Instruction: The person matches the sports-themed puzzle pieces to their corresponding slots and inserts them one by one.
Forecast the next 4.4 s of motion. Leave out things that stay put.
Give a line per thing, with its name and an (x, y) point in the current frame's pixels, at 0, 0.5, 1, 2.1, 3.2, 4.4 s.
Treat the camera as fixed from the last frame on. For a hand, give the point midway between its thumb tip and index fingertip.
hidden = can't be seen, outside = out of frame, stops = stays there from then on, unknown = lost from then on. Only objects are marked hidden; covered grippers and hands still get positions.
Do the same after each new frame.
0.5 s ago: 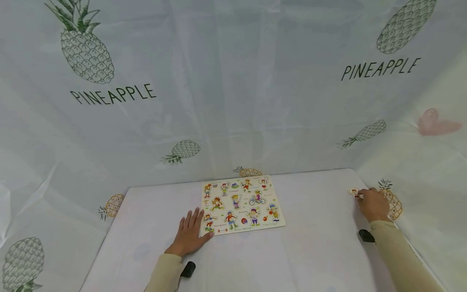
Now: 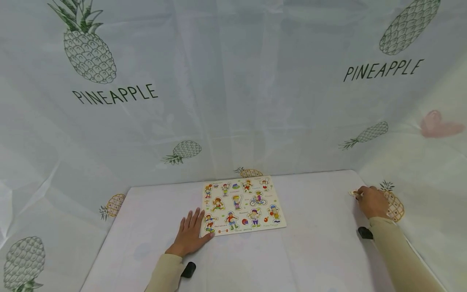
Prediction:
small wooden puzzle piece with a child athlete figure: (357, 194) (344, 192) (310, 192) (274, 185) (265, 182) (264, 185)
right hand: (366, 198) (352, 196) (317, 193) (275, 185) (266, 185) (291, 187)

